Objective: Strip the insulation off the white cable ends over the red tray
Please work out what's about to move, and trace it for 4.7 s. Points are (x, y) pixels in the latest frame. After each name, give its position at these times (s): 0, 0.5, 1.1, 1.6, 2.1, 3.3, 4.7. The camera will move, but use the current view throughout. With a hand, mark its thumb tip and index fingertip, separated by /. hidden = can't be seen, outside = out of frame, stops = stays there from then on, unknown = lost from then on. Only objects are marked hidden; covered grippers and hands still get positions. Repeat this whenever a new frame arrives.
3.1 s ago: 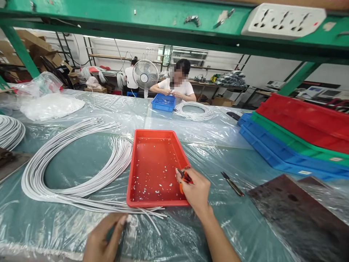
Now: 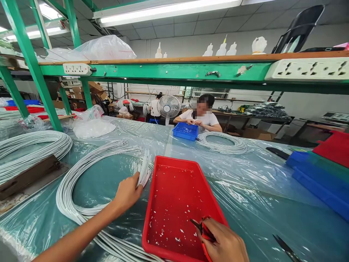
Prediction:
orange-handled scissors: (203, 232) (208, 230) (182, 210) (172, 223) hidden (185, 228) (182, 231)
small bunch of white cables: (121, 198) (126, 212) (130, 211) stops
left hand: (140, 187)/(140, 184) (157, 202)/(158, 198) (161, 209)/(167, 208) (162, 203)/(167, 222) (158, 216)/(167, 208) (169, 213)/(176, 214) (165, 216)/(172, 210)
right hand: (202, 229)/(202, 231) (198, 222)/(200, 225) (168, 204)/(171, 209) (170, 214)/(164, 212) unknown

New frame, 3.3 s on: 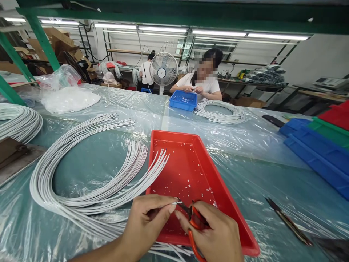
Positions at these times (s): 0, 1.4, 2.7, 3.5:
left hand: (174, 206)/(182, 206) (168, 210)/(179, 205) (173, 206)/(179, 222) (172, 212)/(179, 212)
right hand: (180, 211)/(197, 227) (174, 213)/(198, 230) (177, 212)/(205, 230) (179, 213)/(200, 230)

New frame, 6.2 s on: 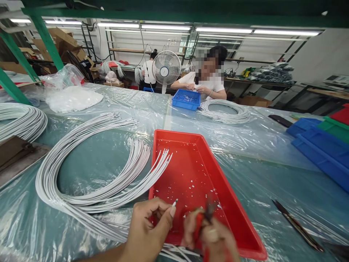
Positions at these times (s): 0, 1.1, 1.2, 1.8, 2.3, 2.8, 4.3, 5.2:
orange-handled scissors: (205, 221) (184, 218) (182, 214) (185, 221) (189, 221) (206, 201) (184, 210) (191, 215)
single white cable: (162, 216) (155, 219) (153, 217) (162, 214) (168, 215) (161, 205) (157, 200) (156, 204)
left hand: (173, 205)/(173, 223) (166, 213)/(173, 220) (165, 210)/(171, 219) (174, 209)/(176, 223) (180, 212)/(183, 225) (175, 197)/(177, 205) (170, 196)/(174, 203) (169, 203)/(172, 206)
right hand: (205, 222)/(190, 233) (183, 211)/(174, 208) (182, 206)/(175, 205) (202, 211)/(190, 225) (202, 208)/(200, 224) (191, 194)/(190, 204) (176, 204)/(176, 207) (175, 202)/(174, 210)

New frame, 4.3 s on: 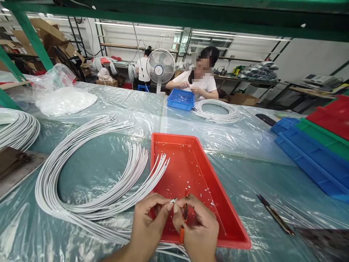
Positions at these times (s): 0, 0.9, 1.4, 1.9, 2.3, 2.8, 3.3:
orange-handled scissors: (185, 215) (191, 220) (193, 211) (189, 199) (192, 214) (190, 212) (194, 210)
left hand: (171, 203)/(175, 209) (171, 209)/(174, 212) (167, 207)/(170, 207) (167, 204)/(170, 207) (169, 210)/(174, 212) (171, 212)/(178, 214) (172, 206)/(178, 219)
right hand: (177, 209)/(177, 213) (177, 209)/(176, 216) (176, 202)/(179, 210) (179, 194)/(179, 197) (174, 209)/(171, 207) (178, 210)/(179, 215) (176, 209)/(180, 211)

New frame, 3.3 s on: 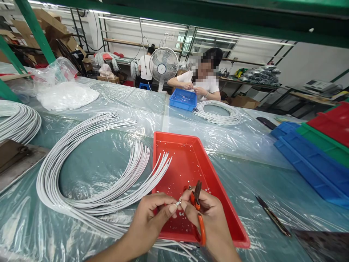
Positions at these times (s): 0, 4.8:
single white cable: (165, 208) (152, 193)
left hand: (177, 204)/(182, 217) (159, 199)/(167, 214)

